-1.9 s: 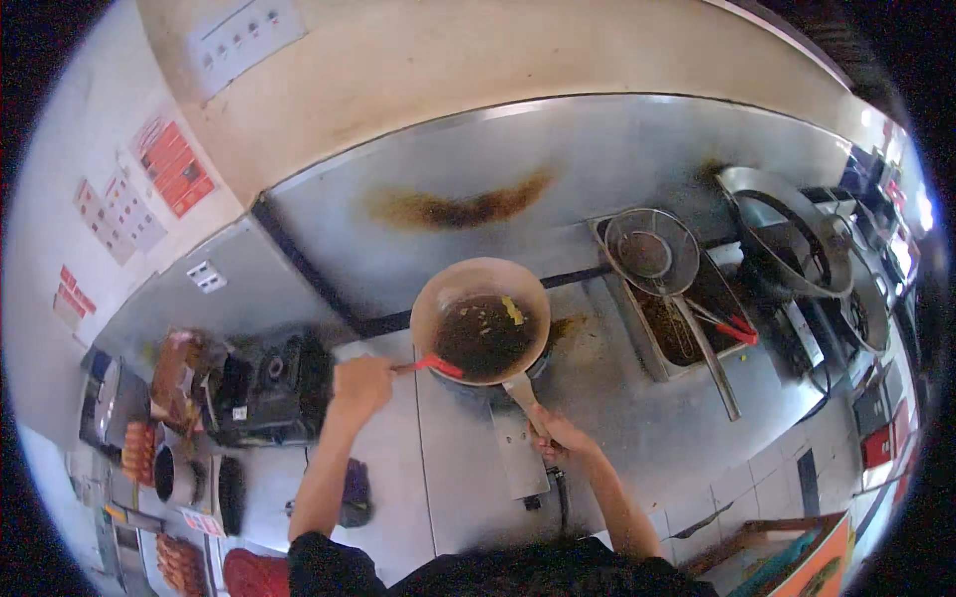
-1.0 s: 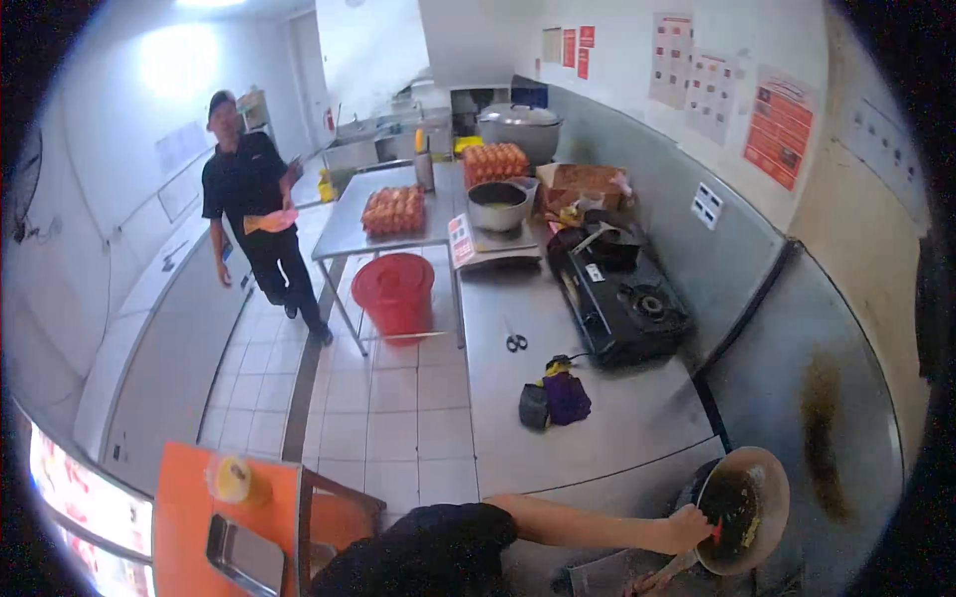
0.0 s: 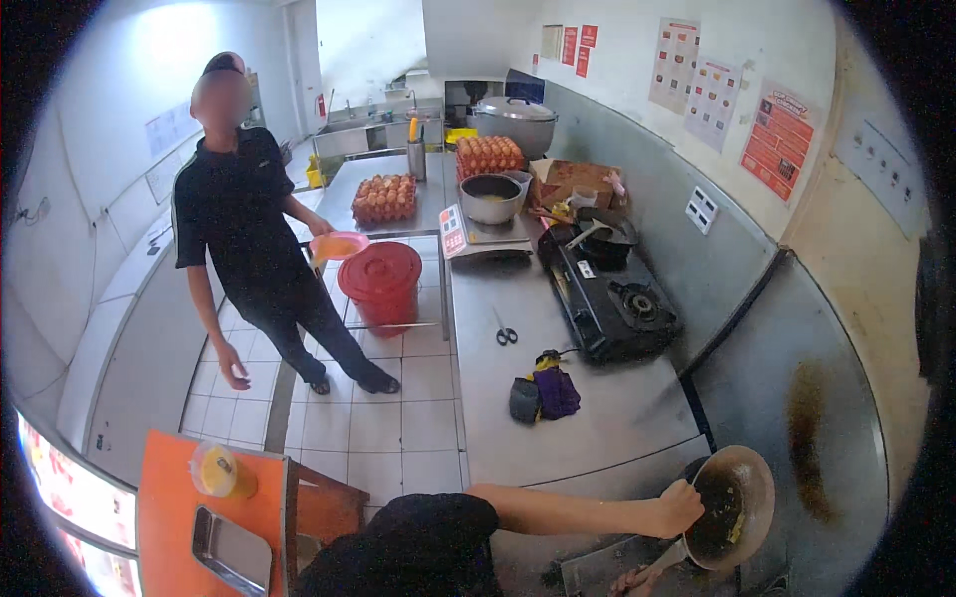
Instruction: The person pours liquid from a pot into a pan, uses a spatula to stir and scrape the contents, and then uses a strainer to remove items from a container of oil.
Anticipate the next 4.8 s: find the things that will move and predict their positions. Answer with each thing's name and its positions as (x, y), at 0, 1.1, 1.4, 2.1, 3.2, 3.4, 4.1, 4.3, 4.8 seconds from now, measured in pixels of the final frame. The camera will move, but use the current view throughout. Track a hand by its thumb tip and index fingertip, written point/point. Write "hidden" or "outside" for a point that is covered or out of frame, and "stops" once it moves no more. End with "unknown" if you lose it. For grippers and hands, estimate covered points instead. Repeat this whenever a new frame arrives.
beige frying pan: (727, 509) (732, 516) (730, 511) (730, 515) (723, 532) (694, 567) outside hidden hidden
red spatula with wooden handle: hidden (708, 517) (707, 527) (709, 482) (658, 566) outside outside outside hidden
left hand: (676, 524)/(682, 516) (699, 507)/(705, 500) (697, 519)/(701, 513) (699, 471)/(705, 468) (606, 576)/(623, 557) outside/(587, 590) outside outside unknown
right hand: (659, 565)/(642, 565) (653, 563)/(625, 560) (647, 560)/(621, 559) (653, 569)/(626, 567) (637, 587)/(621, 591) outside outside outside unknown

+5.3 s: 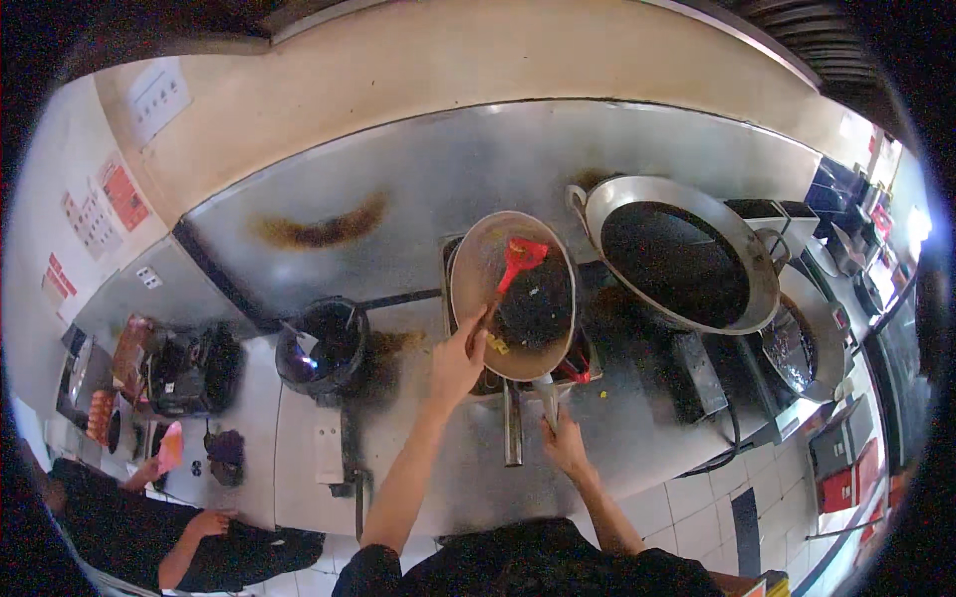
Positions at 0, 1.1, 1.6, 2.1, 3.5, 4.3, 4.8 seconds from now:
beige frying pan: (514, 297) (484, 308) (481, 306) (486, 305) (498, 298) stops
red spatula with wooden handle: (503, 285) (458, 353) (440, 362) (429, 362) (500, 339) (480, 332) (475, 349)
left hand: (481, 333)/(478, 312) (430, 377)/(433, 360) (412, 377)/(417, 363) (406, 380)/(408, 367) (469, 374)/(475, 366) (446, 379)/(447, 362) (429, 377)/(431, 363)
right hand: (544, 422)/(551, 414) (539, 417)/(546, 402) (536, 413)/(544, 406) (531, 416)/(541, 404) stops

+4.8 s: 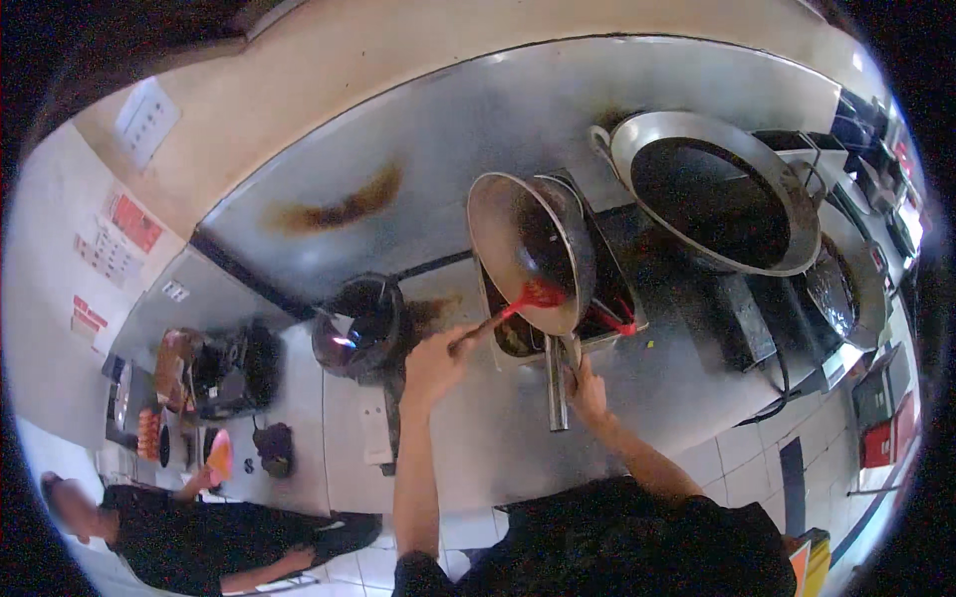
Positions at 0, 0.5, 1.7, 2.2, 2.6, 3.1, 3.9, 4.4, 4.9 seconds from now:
beige frying pan: (527, 255) (533, 252) (368, 286) (337, 314) stops
red spatula with wooden handle: (508, 310) (493, 337) (369, 476) (348, 514) (361, 503) (335, 482) (309, 358) (282, 510) (245, 406)
left hand: (463, 346)/(463, 331) (461, 368)/(458, 352) (381, 523)/(398, 518) (362, 554)/(376, 548) (368, 540)/(383, 535) (352, 533)/(365, 537) (307, 402)/(298, 394) (295, 551)/(300, 546) (342, 590)/(346, 589)
right hand: (568, 376)/(578, 360) (574, 368)/(579, 356) (402, 388)/(420, 402) (343, 386)/(352, 398) (351, 392)/(358, 398) (431, 507)/(439, 506) (435, 498)/(444, 497) (294, 543)/(301, 545) (241, 436)/(246, 441)

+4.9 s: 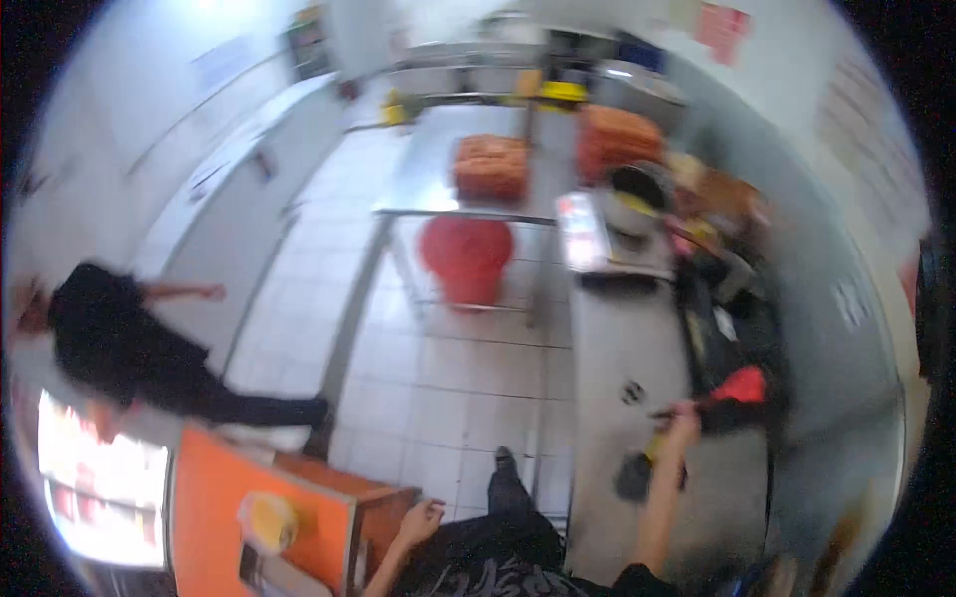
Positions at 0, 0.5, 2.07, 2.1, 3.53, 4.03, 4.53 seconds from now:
red spatula with wooden handle: (713, 397) (747, 328) (744, 344) (744, 344) (744, 344) hidden hidden
left hand: (439, 510)/(439, 504) (415, 491)/(416, 493) (561, 318)/(557, 321) (559, 322)/(556, 325) (423, 371)/(424, 370) unknown
right hand: (685, 401)/(675, 404) (730, 321)/(731, 337) (419, 399)/(414, 393) (408, 391)/(404, 383) (301, 315)/(304, 311) (120, 200)/(107, 193) (104, 228)/(89, 217)

